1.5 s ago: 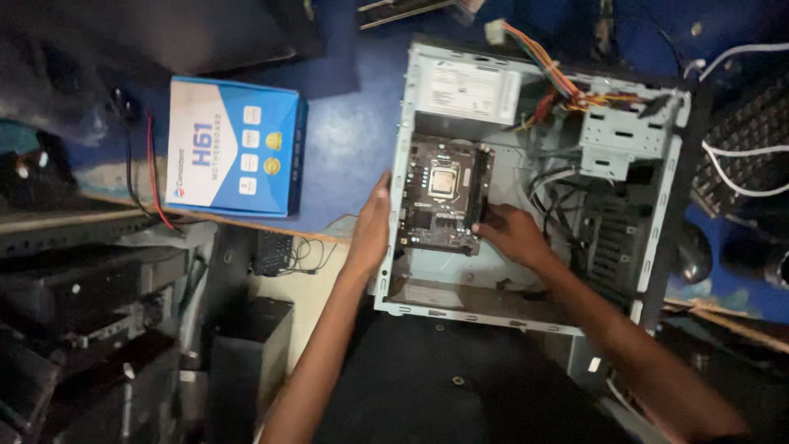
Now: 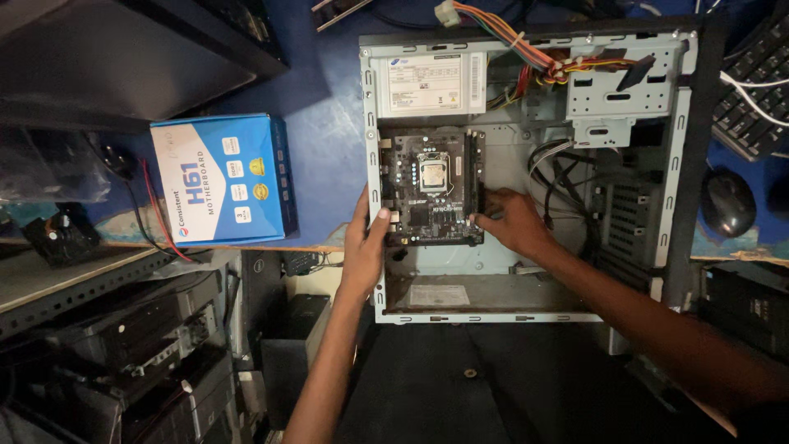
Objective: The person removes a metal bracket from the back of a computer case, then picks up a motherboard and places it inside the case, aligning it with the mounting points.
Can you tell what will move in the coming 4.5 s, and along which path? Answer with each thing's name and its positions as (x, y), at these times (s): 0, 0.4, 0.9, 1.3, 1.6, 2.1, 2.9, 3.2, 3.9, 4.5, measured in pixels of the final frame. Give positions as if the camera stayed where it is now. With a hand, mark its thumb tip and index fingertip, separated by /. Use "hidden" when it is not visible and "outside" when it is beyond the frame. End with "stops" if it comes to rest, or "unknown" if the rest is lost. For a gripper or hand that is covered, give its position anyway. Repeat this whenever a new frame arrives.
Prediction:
black motherboard: (432, 187) (430, 186) (431, 178) (427, 172) (425, 171) (426, 173) (431, 191) stops
left hand: (386, 210)/(378, 182) (386, 208)/(378, 183) (386, 206)/(375, 176) (397, 204)/(369, 164) (394, 204)/(368, 160) (393, 207)/(369, 160) (392, 219)/(369, 170) stops
right hand: (473, 219)/(479, 206) (473, 216)/(478, 200) (471, 160)/(491, 136) (466, 159)/(474, 124) (463, 161)/(472, 131) (459, 168)/(470, 127) (455, 162)/(480, 126) (454, 179)/(479, 129) (463, 189)/(474, 137) (461, 194)/(474, 138)

